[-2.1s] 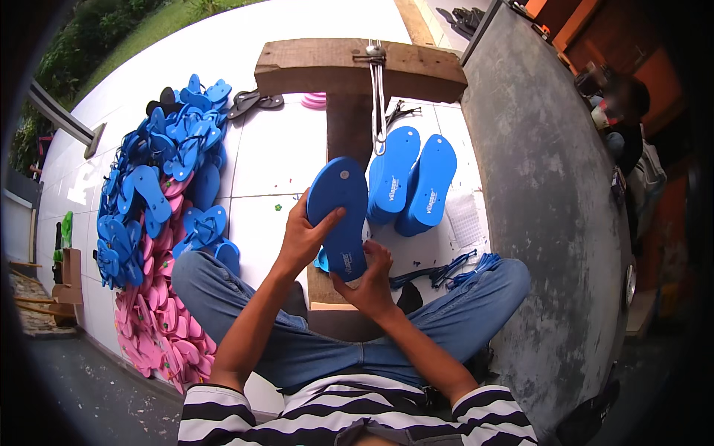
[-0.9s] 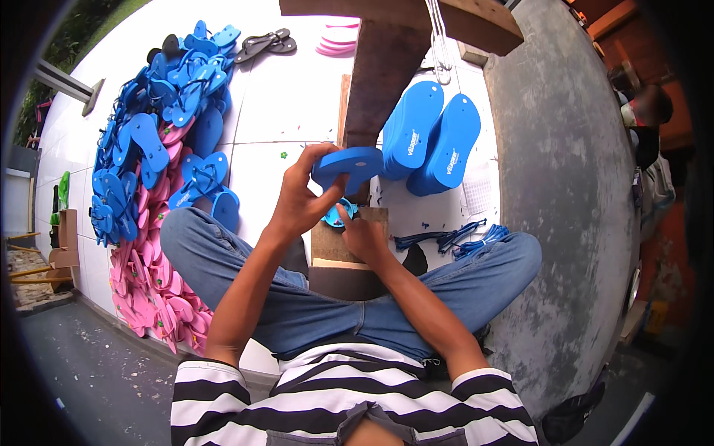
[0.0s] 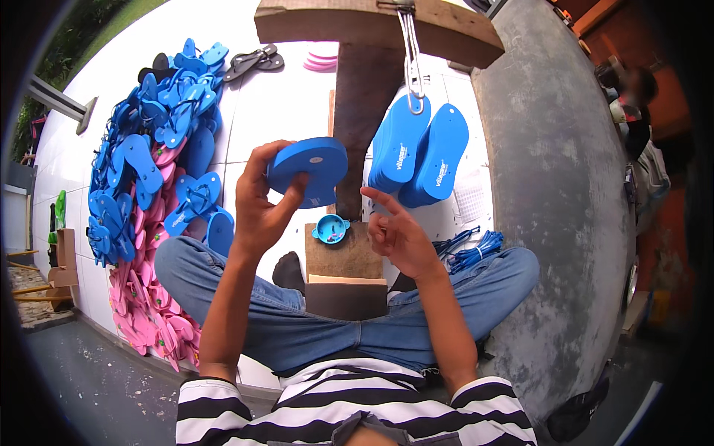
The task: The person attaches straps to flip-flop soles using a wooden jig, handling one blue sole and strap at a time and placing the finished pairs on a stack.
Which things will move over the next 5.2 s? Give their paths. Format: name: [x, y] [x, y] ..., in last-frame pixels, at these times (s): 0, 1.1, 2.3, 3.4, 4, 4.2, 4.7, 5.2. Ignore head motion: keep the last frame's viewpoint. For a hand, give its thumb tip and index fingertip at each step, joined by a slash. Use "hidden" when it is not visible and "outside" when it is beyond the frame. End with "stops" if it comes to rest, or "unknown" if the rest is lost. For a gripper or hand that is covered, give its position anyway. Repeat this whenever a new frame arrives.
blue flip-flop sole: [309, 173] [349, 139] [351, 130] [332, 167] [368, 150] [386, 138] [425, 88] [393, 12]
left hand: [305, 179]/[293, 147] [340, 166]/[343, 122] [327, 149]/[340, 106] [321, 190]/[322, 152] [351, 209]/[364, 171] [365, 207]/[376, 167] [403, 164]/[383, 96] [393, 21]/outside
right hand: [384, 220]/[363, 194] [426, 135]/[408, 79] [405, 99]/[392, 41] [402, 159]/[388, 114] [376, 203]/[394, 162] [391, 195]/[418, 159] [416, 173]/[451, 127] [412, 49]/[446, 34]

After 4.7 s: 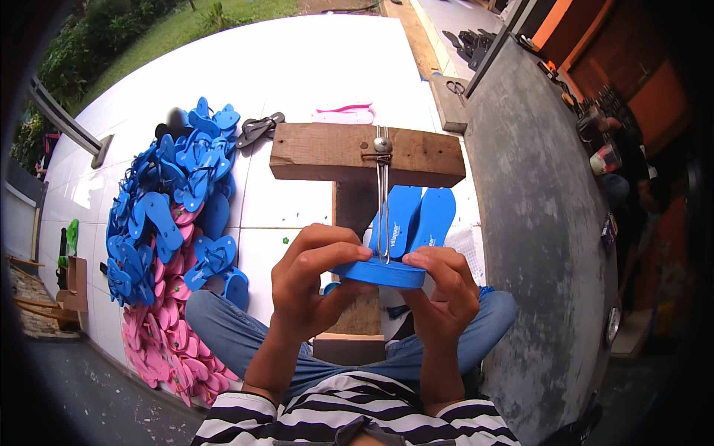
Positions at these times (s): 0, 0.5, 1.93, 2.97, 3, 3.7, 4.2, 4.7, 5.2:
blue flip-flop sole: [377, 273] [366, 183] [334, 183] stops
blue flip-flop sole: [436, 219] hidden [405, 269] [377, 216] [381, 188] [380, 199] stops
blue flip-flop strap: [414, 324] [414, 324] [414, 324] [414, 324] [414, 324] [414, 324] [413, 312] [373, 362] [381, 381]
blue flip-flop strap: [413, 326] [413, 326] [413, 326] [413, 326] [413, 326] [413, 326] [413, 312] [374, 343] [375, 347]
left hand: [377, 284]/[361, 251] [376, 156]/[353, 112] [373, 305]/[357, 266] [371, 206]/[340, 186] [369, 187]/[336, 173] [339, 301]/[338, 289] [356, 302]/[356, 291] [381, 326]/[384, 304] [365, 312]/[377, 306]
right hand: [389, 283]/[411, 257] [392, 177]/[421, 158] [378, 299]/[437, 270] [389, 219]/[433, 181] [390, 203]/[436, 168] [369, 304]/[375, 303] [412, 296]/[414, 294] [383, 320]/[386, 311] [380, 290]/[382, 274]

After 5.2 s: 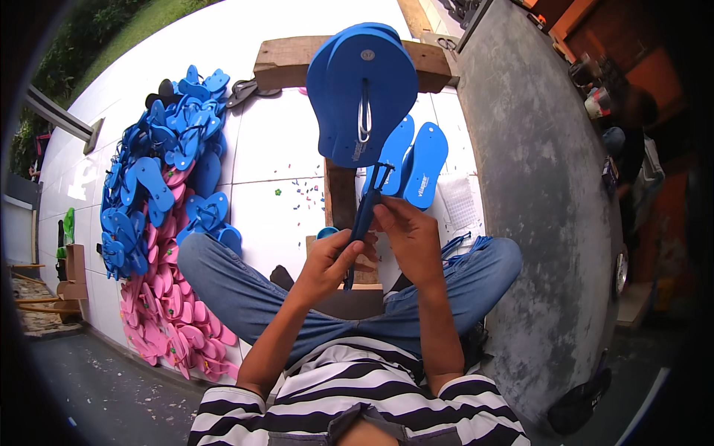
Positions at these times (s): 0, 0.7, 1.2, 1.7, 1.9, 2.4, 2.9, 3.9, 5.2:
blue flip-flop sole: [366, 97] [366, 97] [366, 97] [366, 97] [366, 97] [366, 97] [366, 97] [371, 93] [355, 222]
blue flip-flop strap: [364, 217] [385, 271] [412, 250] [351, 226] [316, 208] [324, 210] [367, 226] [488, 240] [357, 292]
blue flip-flop strap: [360, 221] [326, 256] [362, 294] [344, 302] stops
left hand: [358, 243]/[372, 239] [322, 254]/[333, 271] [353, 301]/[354, 291] [361, 236]/[360, 232] [326, 205]/[327, 192] [319, 177]/[335, 175] [376, 235]/[377, 221] [367, 82]/[358, 45] [356, 223]/[353, 197]
right hand: [373, 215]/[375, 201] [386, 262]/[378, 276] [426, 203]/[402, 208] [367, 216]/[368, 185] [347, 252]/[350, 244] [343, 236]/[341, 240] [368, 193]/[362, 174] [389, 144]/[387, 127] [355, 230]/[353, 228]

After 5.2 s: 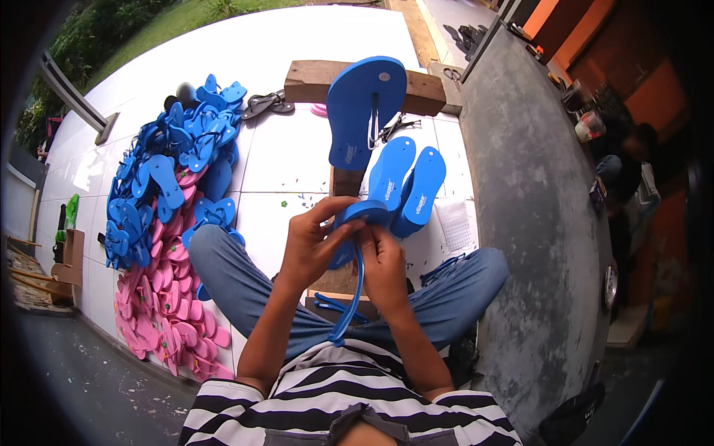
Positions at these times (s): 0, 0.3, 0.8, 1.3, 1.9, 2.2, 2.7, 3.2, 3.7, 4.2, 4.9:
blue flip-flop sole: [357, 226] [354, 202] [375, 194] [388, 152] [385, 114] [383, 119] [383, 119] [383, 119] [383, 119] [383, 119] [385, 112]
blue flip-flop strap: [356, 284] [351, 262] [368, 258] [391, 252] [376, 219] [381, 217] [350, 215] [368, 225] [354, 213] [380, 183] [372, 179]
left hand: [358, 225]/[357, 202] [339, 211]/[320, 186] [356, 198]/[349, 169] [369, 154]/[363, 132] [357, 123]/[344, 126] [374, 235]/[370, 228] [348, 235]/[347, 239] [357, 264]/[361, 254] [364, 225]/[363, 215] [354, 153]/[344, 141] [386, 108]/[376, 81]
right hand: [356, 234]/[355, 233] [369, 232]/[340, 235] [371, 198]/[383, 176] [380, 166]/[399, 136] [389, 142]/[442, 129] [373, 239]/[377, 233] [374, 258]/[371, 248] [364, 249]/[366, 240] [373, 208]/[366, 191] [391, 159]/[386, 153] [381, 137]/[379, 143]

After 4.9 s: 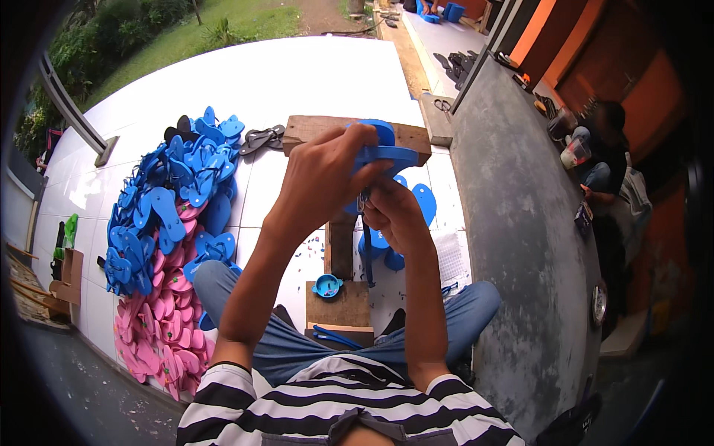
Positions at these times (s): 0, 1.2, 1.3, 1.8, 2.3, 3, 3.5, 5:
blue flip-flop sole: [377, 165] [347, 253] [348, 248] [354, 245] [352, 202] [355, 170] [355, 170] [351, 283]
blue flip-flop strap: [366, 229] [342, 316] [342, 305] [332, 281] [337, 275] [346, 236] [355, 226] [346, 315]
left hand: [378, 165]/[368, 140] [347, 233]/[348, 229] [352, 231]/[350, 224] [349, 255]/[345, 226] [361, 209]/[334, 172] [341, 278]/[348, 268] [345, 234]/[341, 217] [349, 261]/[341, 250]
right hand: [373, 189]/[372, 194] [350, 273]/[362, 261] [345, 270]/[354, 266] [367, 252]/[373, 232] [369, 224]/[381, 215] [366, 286]/[364, 286] [391, 204]/[367, 222] [356, 285]/[363, 264]

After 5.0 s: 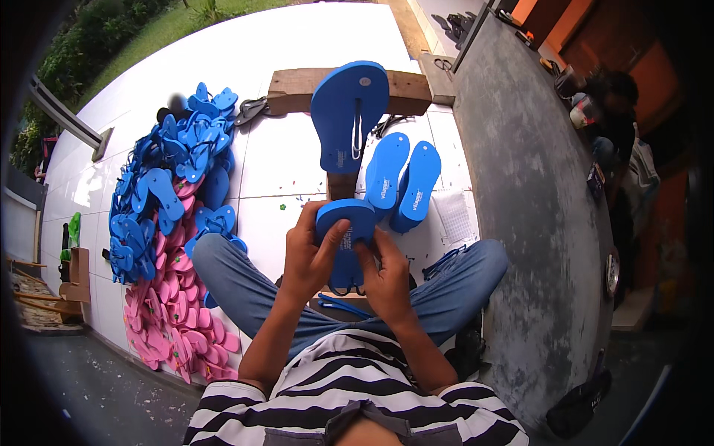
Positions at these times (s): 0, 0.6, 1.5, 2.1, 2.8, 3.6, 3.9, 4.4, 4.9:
blue flip-flop sole: [347, 115] [347, 115] [347, 115] [347, 115] [347, 115] [348, 115] [355, 118] [366, 112] [358, 119]
blue flip-flop sole: [347, 243] [385, 257] [393, 258] stops
blue flip-flop strap: [347, 281] [395, 270] hidden hidden hidden hidden hidden hidden hidden
blue flip-flop strap: [344, 306] [337, 298] [342, 212] [340, 220] [372, 152] [396, 151] [459, 188] [410, 198] [387, 158]
left hand: [347, 220]/[338, 210] [352, 301]/[355, 293] [325, 218]/[314, 193] [342, 229]/[325, 216] [312, 129]/[311, 102] [356, 99]/[345, 74] [362, 108]/[347, 87] [367, 93]/[352, 79] [365, 98]/[355, 67]
right hand: [356, 247]/[363, 225] [389, 248]/[389, 239] [359, 242]/[347, 241] [402, 208]/[391, 202] [375, 164]/[380, 153] [370, 141]/[374, 136] [375, 146]/[381, 145] [336, 186]/[336, 183] [376, 159]/[377, 151]

